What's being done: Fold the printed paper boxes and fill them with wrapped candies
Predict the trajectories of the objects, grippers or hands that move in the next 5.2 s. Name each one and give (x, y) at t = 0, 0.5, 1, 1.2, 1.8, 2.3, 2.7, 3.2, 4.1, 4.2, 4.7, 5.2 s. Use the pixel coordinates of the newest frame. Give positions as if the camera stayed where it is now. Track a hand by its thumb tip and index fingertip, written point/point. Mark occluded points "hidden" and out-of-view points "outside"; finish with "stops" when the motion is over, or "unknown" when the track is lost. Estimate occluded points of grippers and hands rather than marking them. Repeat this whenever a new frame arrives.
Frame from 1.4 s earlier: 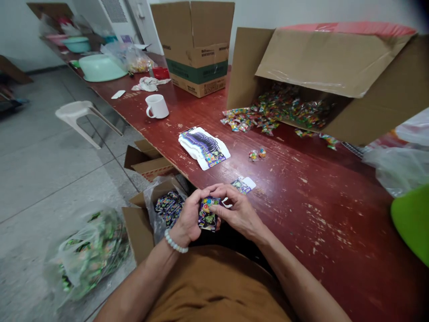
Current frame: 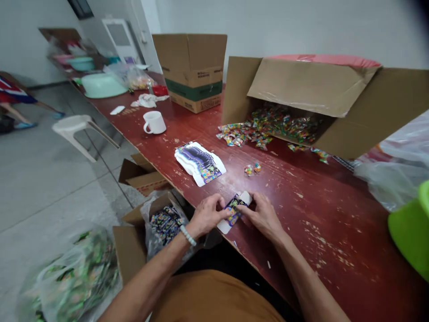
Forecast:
purple printed paper box: (234, 211) (221, 242) (218, 226) (223, 219) (225, 227) (222, 233) (223, 230) (222, 229) (212, 258) (205, 260) (210, 221) (217, 226)
colorful wrapped candy: (257, 167) (257, 167) (257, 167) (257, 167) (257, 167) (257, 167) (257, 167) (257, 167) (258, 166) (258, 163) (238, 190) hidden
left hand: (234, 213)/(223, 211) (222, 253)/(235, 245) (234, 230)/(230, 236) (228, 221)/(220, 206) (223, 222)/(220, 207) (222, 216)/(221, 205) (220, 204)/(234, 207) (220, 206)/(234, 215) (212, 255)/(213, 249) (204, 262)/(205, 249) (218, 222)/(218, 214) (213, 203)/(227, 214)
right hand: (238, 203)/(243, 196) (229, 213)/(227, 194) (223, 218)/(222, 201) (226, 211)/(234, 198) (232, 211)/(229, 211) (229, 215)/(229, 215) (226, 212)/(223, 211) (224, 207)/(225, 211) (259, 162)/(257, 160) (257, 162)/(256, 162) (237, 187)/(241, 187) (232, 204)/(228, 200)

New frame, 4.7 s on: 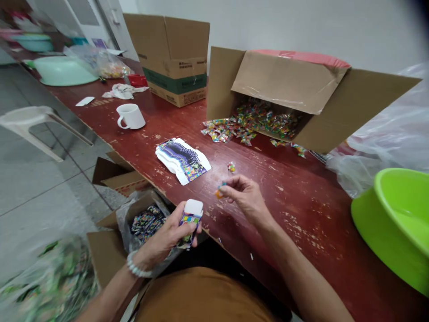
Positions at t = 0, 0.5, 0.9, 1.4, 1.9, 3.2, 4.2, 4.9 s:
purple printed paper box: (189, 225) (196, 228) (194, 240) (191, 236) (151, 207) hidden hidden hidden
purple printed paper box: hidden hidden hidden hidden (194, 172) (192, 220) (201, 223) (197, 224)
left hand: (200, 224)/(200, 216) (194, 204)/(209, 214) (195, 202)/(211, 211) (196, 205)/(210, 204) (161, 201)/(158, 192) (206, 229)/(209, 227) (204, 213)/(205, 208) (194, 197)/(211, 200)
right hand: (219, 186)/(224, 186) (213, 205)/(210, 200) (204, 223)/(200, 225) (196, 221)/(195, 223) (205, 174)/(207, 167) (200, 212)/(198, 189) (209, 207)/(210, 197) (201, 204)/(198, 204)

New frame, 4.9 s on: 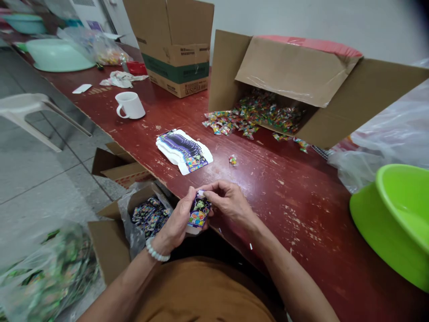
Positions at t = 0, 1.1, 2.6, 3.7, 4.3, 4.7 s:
purple printed paper box: (198, 213) (196, 217) (191, 224) (198, 229) (196, 228) (195, 232)
colorful wrapped candy: (233, 160) (233, 160) (201, 209) hidden hidden hidden
left hand: (196, 187)/(213, 191) (199, 193)/(207, 190) (197, 203)/(206, 205) (201, 205)/(210, 194) (189, 197)/(212, 195) (193, 200)/(213, 199)
right hand: (202, 194)/(200, 194) (203, 199)/(203, 202) (205, 201)/(203, 207) (198, 212)/(199, 210) (198, 209)/(201, 211) (199, 214)/(201, 219)

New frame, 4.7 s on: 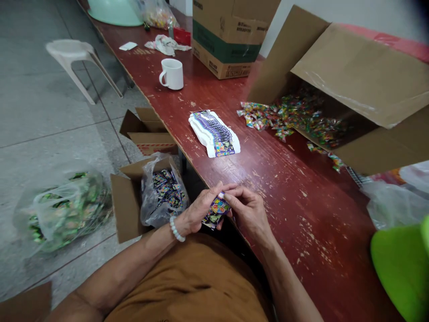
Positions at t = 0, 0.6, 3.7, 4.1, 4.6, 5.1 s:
pile of wrapped candies: hidden (276, 118) (283, 149) (296, 146) (298, 152) (298, 152)
left hand: (221, 181)/(236, 187) (161, 156)/(163, 151) (204, 122)/(198, 112) (225, 149)/(220, 143) (225, 147)/(221, 138) (243, 154)/(229, 152)
right hand: (226, 195)/(225, 201) (238, 197)/(240, 190) (296, 132)/(298, 132) (284, 165)/(287, 158) (281, 181)/(290, 169) (274, 186)/(276, 177)

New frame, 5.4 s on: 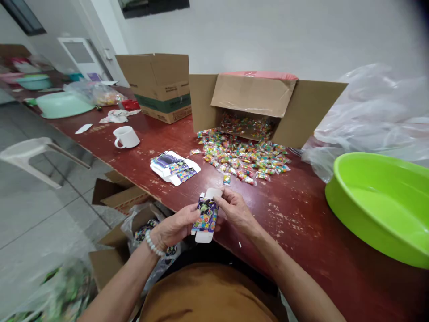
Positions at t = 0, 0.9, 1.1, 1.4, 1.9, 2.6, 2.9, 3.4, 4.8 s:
purple printed paper box: (206, 216) (204, 207) (204, 211) (205, 221) (201, 226) (196, 230) (197, 235) (173, 267) (191, 231)
left hand: (206, 214)/(213, 215) (211, 214)/(207, 205) (206, 214)/(192, 193) (204, 213)/(200, 205) (200, 207)/(206, 208) (193, 203)/(209, 218) (200, 214)/(204, 209) (173, 273)/(177, 261) (190, 204)/(205, 212)
right hand: (212, 196)/(210, 197) (208, 203)/(207, 204) (208, 202)/(216, 190) (209, 202)/(208, 207) (207, 209)/(206, 210) (202, 212)/(198, 216) (203, 212)/(197, 212) (225, 183)/(225, 183) (194, 218)/(196, 218)

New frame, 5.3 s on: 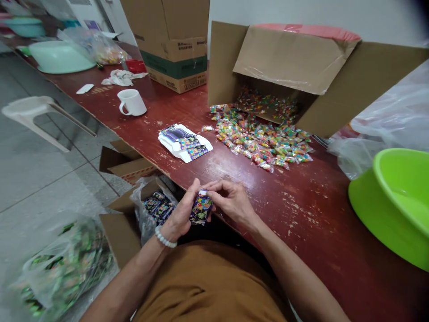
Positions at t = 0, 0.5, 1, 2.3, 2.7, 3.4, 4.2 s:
purple printed paper box: (201, 207) (184, 200) (160, 194) hidden hidden hidden hidden
purple printed paper box: (197, 151) (197, 151) (197, 151) (203, 171) (209, 197) (218, 187) (214, 204)
left hand: (200, 180)/(218, 185) (185, 182)/(194, 182) (157, 175)/(160, 175) (199, 167)/(196, 170) (215, 209)/(220, 212) (220, 192)/(209, 169) (211, 178)/(226, 189)
right hand: (205, 193)/(205, 199) (190, 218)/(189, 183) (188, 202)/(194, 168) (217, 167)/(217, 161) unknown

